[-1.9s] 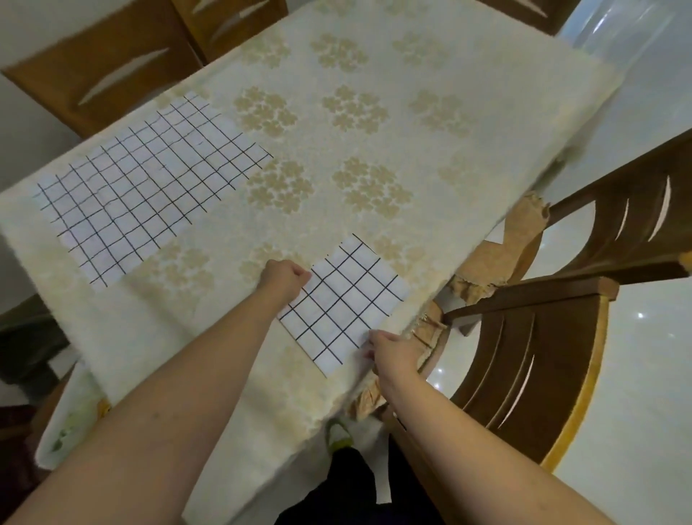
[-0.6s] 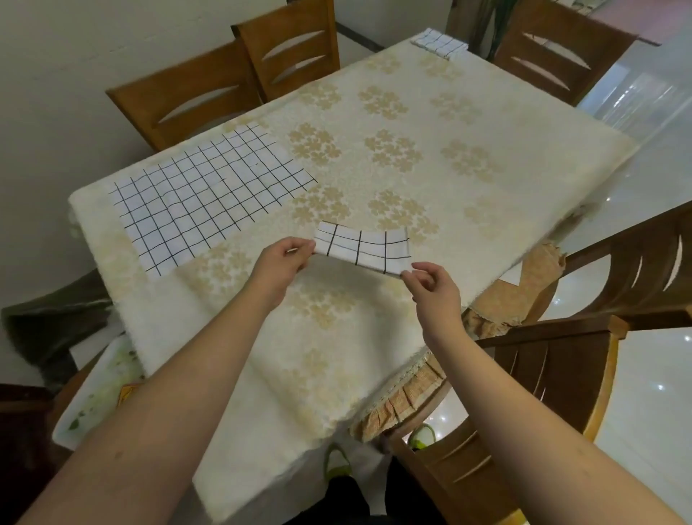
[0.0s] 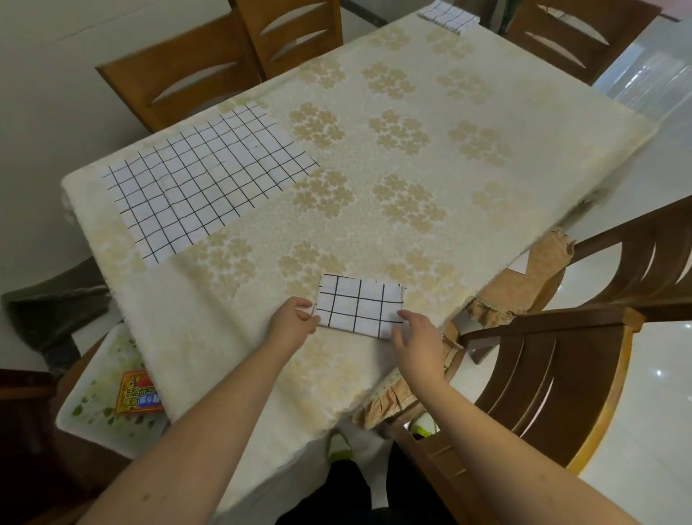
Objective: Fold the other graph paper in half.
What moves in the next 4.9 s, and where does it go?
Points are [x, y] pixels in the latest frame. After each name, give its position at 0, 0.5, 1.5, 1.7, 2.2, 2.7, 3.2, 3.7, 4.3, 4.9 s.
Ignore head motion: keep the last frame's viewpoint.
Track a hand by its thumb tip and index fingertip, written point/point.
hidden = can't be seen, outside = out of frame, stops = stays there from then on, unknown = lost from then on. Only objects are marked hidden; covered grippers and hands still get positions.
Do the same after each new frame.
white grid-patterned paper: [360, 305] [364, 305] [362, 309] [361, 314] [382, 326] [544, 367] outside outside outside outside
left hand: [321, 316]/[312, 306] [352, 319]/[356, 294] [323, 305]/[316, 303] [326, 311]/[316, 305] [343, 320]/[347, 318] [487, 318]/[493, 324] outside outside outside outside
right hand: [397, 327]/[399, 311] [371, 313]/[378, 292] [392, 312]/[401, 310] [391, 314]/[407, 310] [419, 325]/[419, 326] [611, 394]/[597, 390] outside outside outside outside

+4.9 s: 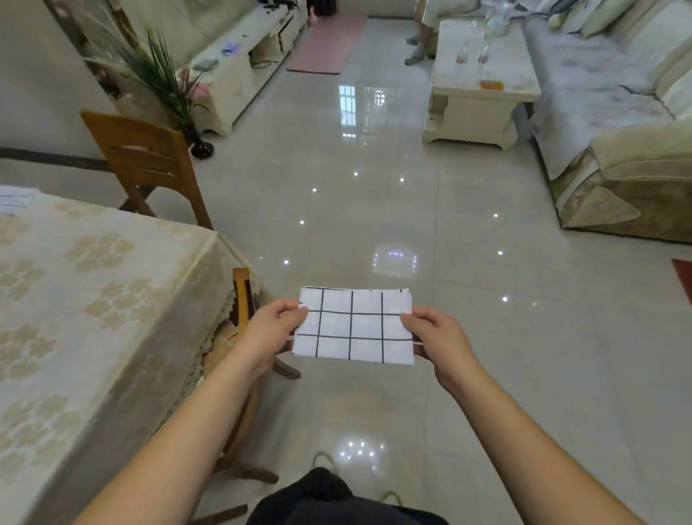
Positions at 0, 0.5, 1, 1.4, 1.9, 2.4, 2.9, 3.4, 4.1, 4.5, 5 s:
white grid-patterned paper: [354, 325] [317, 229] [293, 180] [273, 148] [215, 131] [178, 107] [153, 87] [96, 91] [39, 103] [13, 129] outside
left hand: [307, 307]/[310, 312] [275, 219]/[278, 223] [256, 173]/[258, 177] [239, 143]/[243, 149] [182, 128]/[188, 131] [145, 102]/[152, 106] [125, 80]/[129, 83] [68, 84]/[73, 87] [13, 95]/[20, 97] [2, 120]/[7, 124] [3, 160]/[4, 158]
right hand: [403, 317]/[399, 315] [351, 210]/[349, 211] [319, 159]/[317, 159] [294, 122]/[292, 124] [229, 105]/[228, 108] [190, 82]/[188, 85] [160, 65]/[159, 66] [97, 66]/[96, 69] [32, 82]/[33, 87] outside outside

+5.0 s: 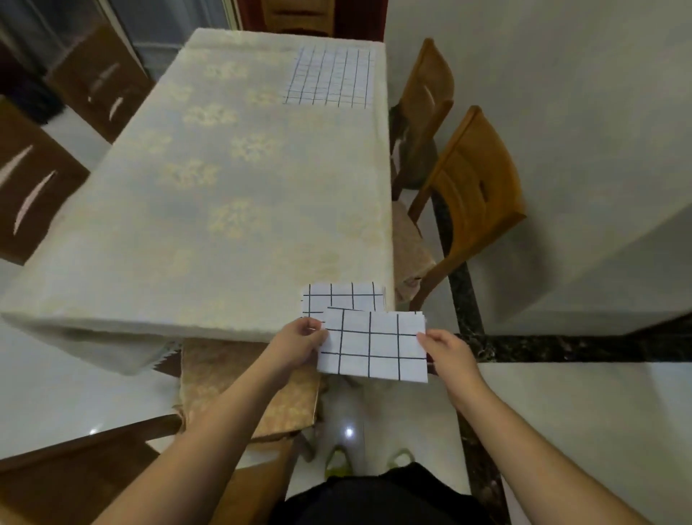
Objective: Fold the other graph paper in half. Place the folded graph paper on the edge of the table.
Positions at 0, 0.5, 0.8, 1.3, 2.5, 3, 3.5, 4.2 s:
white grid-patterned paper: [373, 344] [350, 313] [341, 312] [347, 308] [336, 311] [351, 304] [351, 304] hidden
left hand: [326, 332]/[324, 334] [312, 304]/[313, 304] [303, 299]/[301, 299] [330, 312]/[331, 293] [333, 317]/[311, 286] [284, 339]/[270, 331] outside outside
right hand: [421, 334]/[417, 334] [388, 302]/[386, 299] [377, 301]/[378, 300] [363, 287]/[357, 280] [343, 317]/[341, 283] [305, 332]/[289, 318] outside outside

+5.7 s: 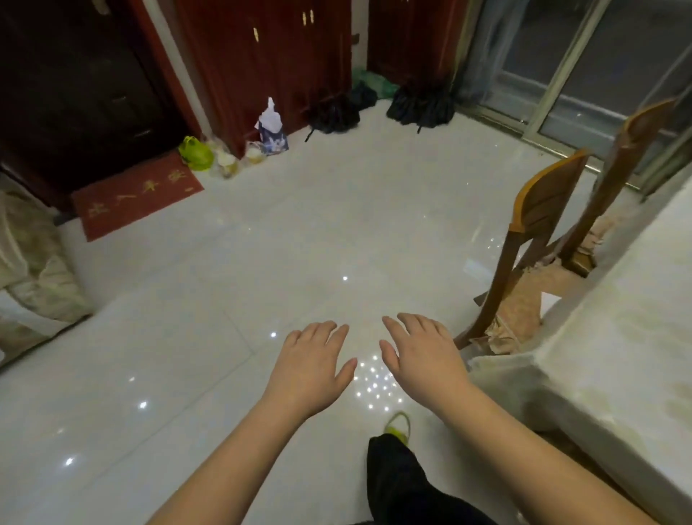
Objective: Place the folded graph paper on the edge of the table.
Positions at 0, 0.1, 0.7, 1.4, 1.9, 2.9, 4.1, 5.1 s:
left hand: [354, 356]/[343, 323] [371, 316]/[360, 292] [412, 172]/[407, 164] [461, 94]/[459, 99] [533, 76]/[527, 83] [648, 49]/[652, 60] outside outside
right hand: [381, 336]/[384, 309] [400, 297]/[403, 276] [431, 173]/[435, 180] [475, 102]/[481, 109] [543, 83]/[546, 95] [654, 57]/[658, 73] outside outside

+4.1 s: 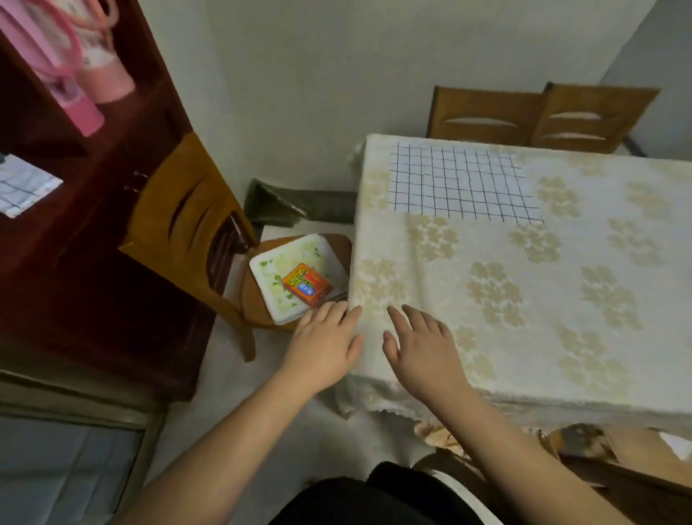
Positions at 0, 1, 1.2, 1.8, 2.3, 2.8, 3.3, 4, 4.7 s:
white grid-patterned paper: [460, 182] [460, 182] [462, 183] [460, 191] [450, 228] [439, 273] [444, 290] [443, 302] [439, 302]
left hand: [357, 337]/[352, 316] [422, 218]/[422, 207] [422, 222]/[422, 211] [422, 230]/[423, 221] [405, 280]/[411, 269] [403, 339]/[414, 320] [430, 370]/[448, 354] [428, 260]/[439, 257] [425, 234]/[418, 234]
right hand: [390, 333]/[396, 317] [443, 226]/[447, 226] [438, 233]/[442, 233] [452, 233]/[459, 209] [467, 262]/[462, 252] [460, 328]/[468, 301] [465, 348]/[485, 336] [484, 338]/[490, 335] [495, 331]/[496, 330]

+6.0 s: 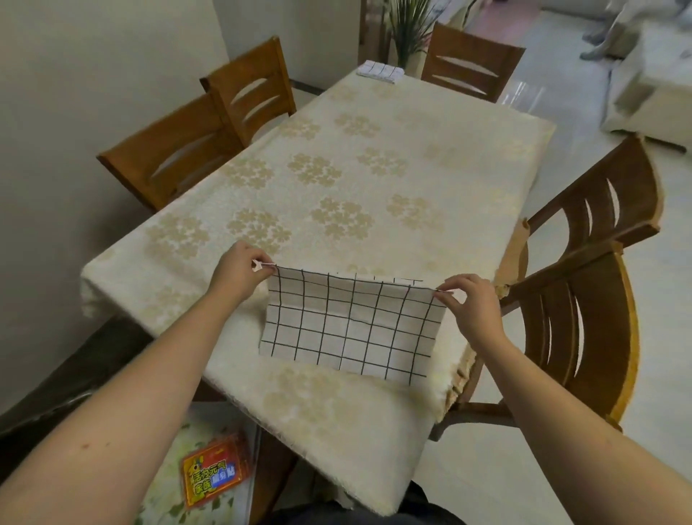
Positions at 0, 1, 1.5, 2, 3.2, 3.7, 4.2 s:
white grid-patterned paper: [351, 319] [358, 324] [357, 332] [358, 330] [361, 326] [385, 319] [398, 330]
left hand: [274, 270]/[271, 268] [273, 358]/[285, 348] [276, 355]/[281, 350] [279, 350]/[281, 345] [294, 335]/[302, 319] [370, 348]/[383, 329] [422, 370]/[431, 347]
right hand: [434, 293]/[437, 291] [440, 378]/[426, 366] [344, 385]/[345, 354] [356, 355]/[361, 328] [370, 370]/[375, 352] [405, 327]/[388, 331] [426, 329]/[432, 326]

